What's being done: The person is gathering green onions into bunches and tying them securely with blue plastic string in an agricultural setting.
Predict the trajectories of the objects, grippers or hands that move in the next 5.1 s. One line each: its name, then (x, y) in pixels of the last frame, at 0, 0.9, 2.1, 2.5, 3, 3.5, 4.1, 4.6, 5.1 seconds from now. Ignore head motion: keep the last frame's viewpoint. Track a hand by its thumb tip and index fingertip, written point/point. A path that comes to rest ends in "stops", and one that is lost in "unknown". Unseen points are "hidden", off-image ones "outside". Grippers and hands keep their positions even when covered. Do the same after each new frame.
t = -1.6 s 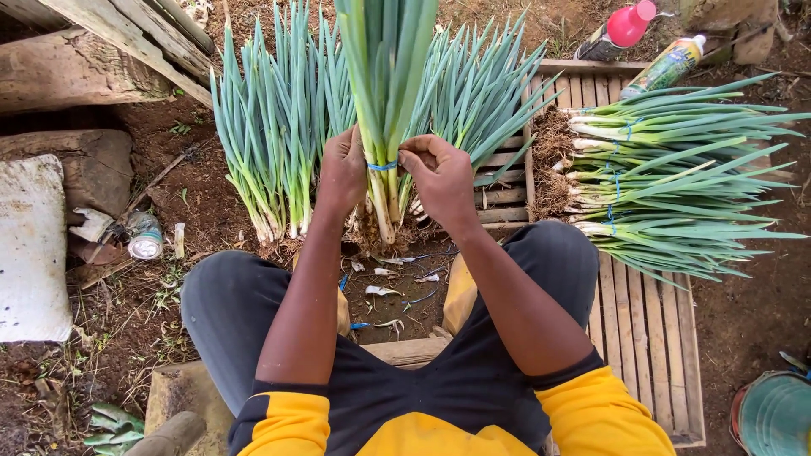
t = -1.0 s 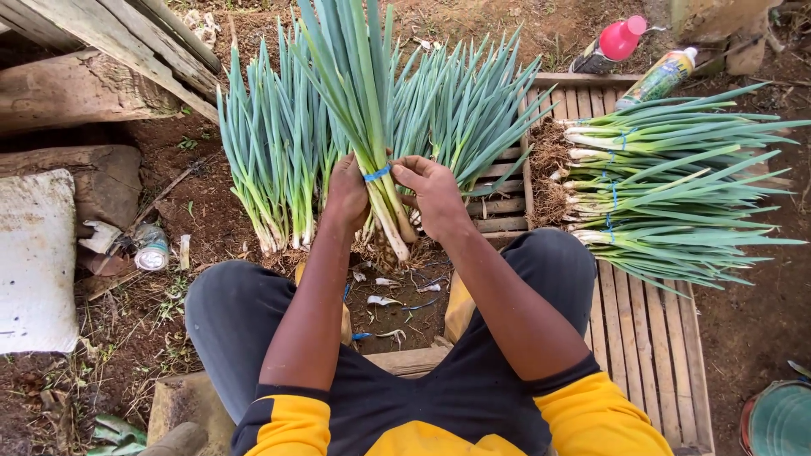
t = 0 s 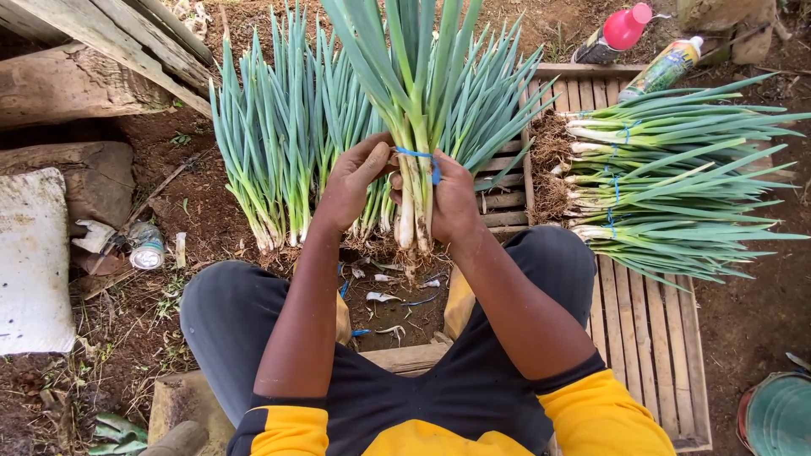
bunch of green onions: (409, 108) (405, 96) (360, 124) (358, 125) (360, 127) (362, 133) stops
blue plastic string: (417, 156) (407, 157) (366, 163) (365, 167) (360, 176) (367, 178) stops
left hand: (380, 149)/(395, 136) (413, 163)/(400, 148) (352, 159)/(352, 166) (360, 163)/(359, 169) (363, 163)/(358, 169) (359, 176)/(359, 182) (355, 178)/(356, 178) (360, 186)/(363, 177) (357, 187)/(357, 190)
right hand: (420, 149)/(401, 145) (434, 146)/(429, 144) (382, 166)/(381, 164) (383, 182)/(379, 179) (366, 190)/(363, 189) (377, 180)/(376, 177) (371, 179)/(371, 175) stops

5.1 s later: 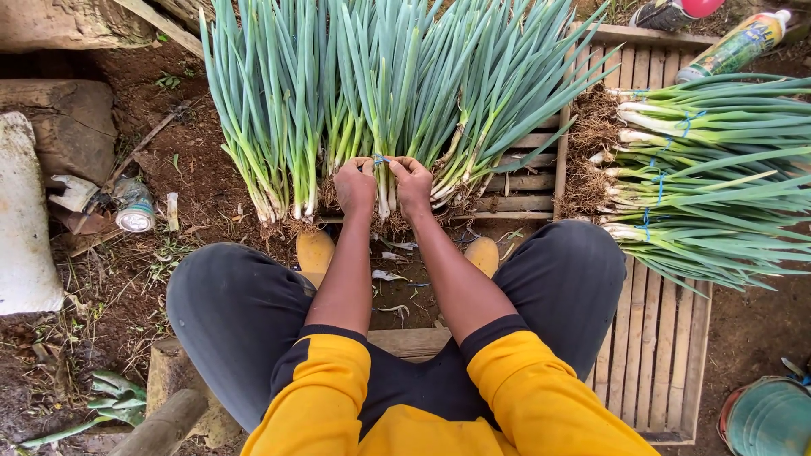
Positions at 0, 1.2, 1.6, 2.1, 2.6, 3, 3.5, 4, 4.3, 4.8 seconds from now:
left hand: (372, 163)/(371, 166) (378, 158)/(362, 157) (379, 162)/(365, 164) (371, 161)/(361, 164) (373, 163)/(364, 165) (376, 164)/(369, 167) (367, 163)/(364, 164) (357, 164)/(361, 163) stops
right hand: (387, 162)/(389, 157) (384, 172)/(386, 170) (379, 165)/(385, 171) (379, 163)/(384, 166) (374, 158)/(375, 148) (370, 153)/(378, 157) (394, 149)/(393, 151) (404, 151)/(404, 152) stops

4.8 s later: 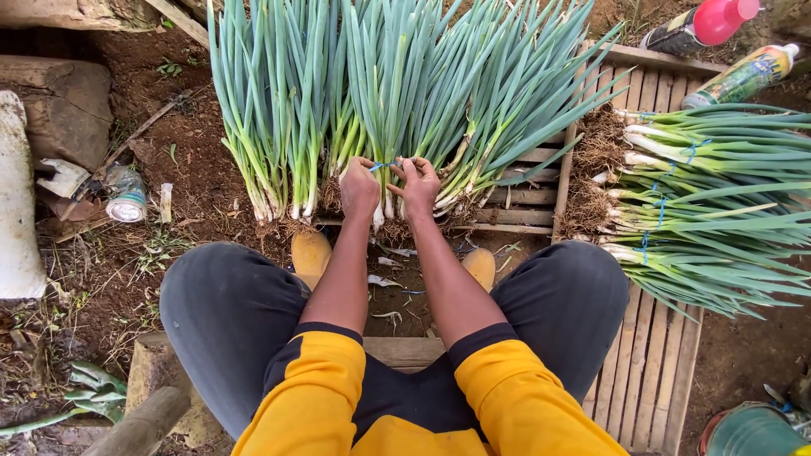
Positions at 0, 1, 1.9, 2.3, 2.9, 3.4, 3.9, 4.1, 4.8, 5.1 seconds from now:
bunch of green onions: (387, 108) (392, 109) (388, 106) (387, 106) (386, 105) (389, 94) (391, 91) (392, 92) (387, 99) (389, 100)
left hand: (361, 169)/(374, 168) (387, 165)/(389, 166) (374, 163)/(367, 162) (374, 167)/(373, 171) (376, 166)/(375, 168) (384, 157)/(379, 157) stops
right hand: (408, 160)/(410, 160) (392, 172)/(393, 160) (389, 160)/(390, 159) (390, 159)/(390, 159) (384, 157)/(385, 152) (382, 159)/(381, 156) (386, 163)/(380, 158) (383, 161)/(381, 156) (391, 154)/(388, 151) (391, 155)/(389, 148)

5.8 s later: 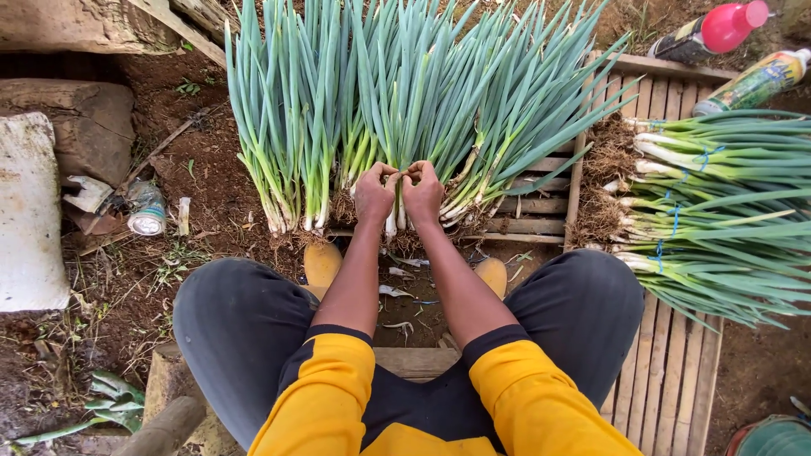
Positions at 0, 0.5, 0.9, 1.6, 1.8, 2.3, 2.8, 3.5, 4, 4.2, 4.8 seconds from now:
bunch of green onions: (400, 119) (402, 117) (401, 117) (399, 121) (398, 121) (398, 120) (399, 120) (395, 124) (453, 107) (455, 109) (580, 144)
blue plastic string: (399, 174) (400, 173) (400, 174) (401, 176) (398, 177) (397, 174) (397, 176) (386, 182) (439, 165) (452, 167) (558, 182)
left hand: (400, 174)/(395, 173) (397, 174)/(395, 172) (397, 177)/(398, 177) (396, 176)/(396, 178) (394, 176)/(395, 178) (390, 173)/(391, 176) (382, 174)/(386, 177) (414, 196)/(393, 189) (468, 178)/(430, 140) (474, 173)/(451, 136) (529, 179)/(513, 161)
right hand: (404, 179)/(406, 172) (406, 178)/(411, 174) (406, 178)/(410, 175) (400, 183)/(400, 180) (399, 178)/(400, 177) (402, 178)/(400, 178) (409, 180)/(407, 181) (410, 187)/(398, 176) (473, 141)/(451, 129) (486, 161)/(464, 134) (540, 180)/(526, 150)

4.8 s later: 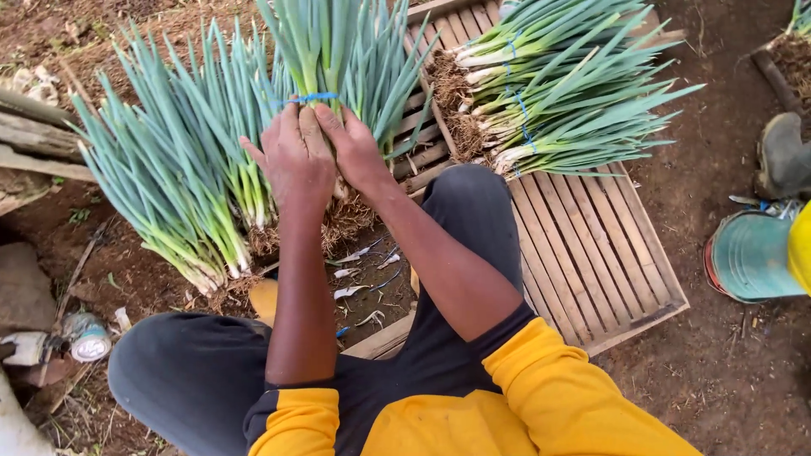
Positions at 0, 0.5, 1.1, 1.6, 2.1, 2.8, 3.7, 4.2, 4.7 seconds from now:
bunch of green onions: (314, 63) outside outside (587, 48) (575, 62) (553, 67) stops
blue plastic string: (316, 98) (483, 13) (536, 31) (534, 77) (533, 87) hidden (515, 78) stops
left hand: (310, 112)/(304, 109) (382, 104)/(397, 87) (450, 52)/(467, 63) (443, 70)/(451, 96) (444, 103)/(439, 125) (330, 170)/(334, 167) (362, 282)/(358, 279) (313, 292)/(304, 287) (373, 272)/(369, 259)
right hand: (313, 106)/(312, 96) (486, 28)/(466, 14) (572, 26)/(522, 18) (525, 59)/(543, 85) (523, 74)/(553, 98) (483, 55)/(471, 67) (357, 122)/(365, 141) (327, 134)/(334, 150) (330, 125)/(337, 141)

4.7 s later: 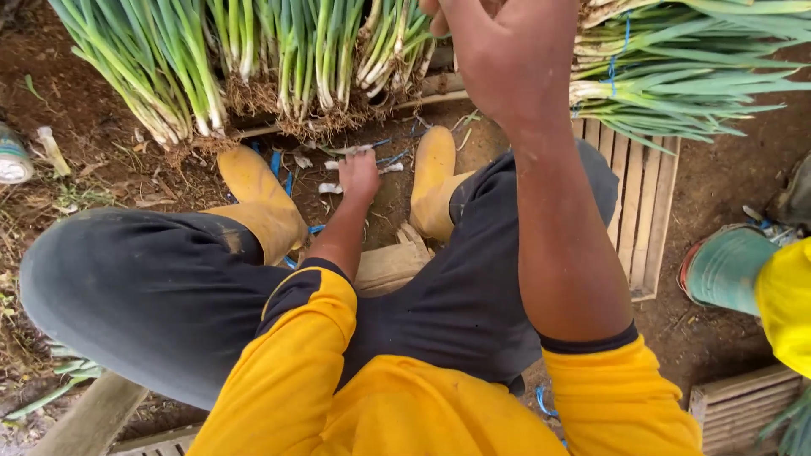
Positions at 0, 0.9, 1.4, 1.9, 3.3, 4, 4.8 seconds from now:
blue plastic string: (390, 160) (393, 157) (389, 152) (407, 141) outside (312, 103) (285, 128)
left hand: (371, 173)/(370, 155) (382, 172)/(376, 162) (376, 158)/(375, 158) (368, 94)/(368, 92) (386, 88)/(338, 54) (220, 40)/(242, 14) (317, 44)/(332, 28)
right hand: outside/(441, 6) (420, 17)/(405, 2) outside (398, 67)/(404, 40) outside (471, 24)/(454, 38) (374, 44)/(370, 60)

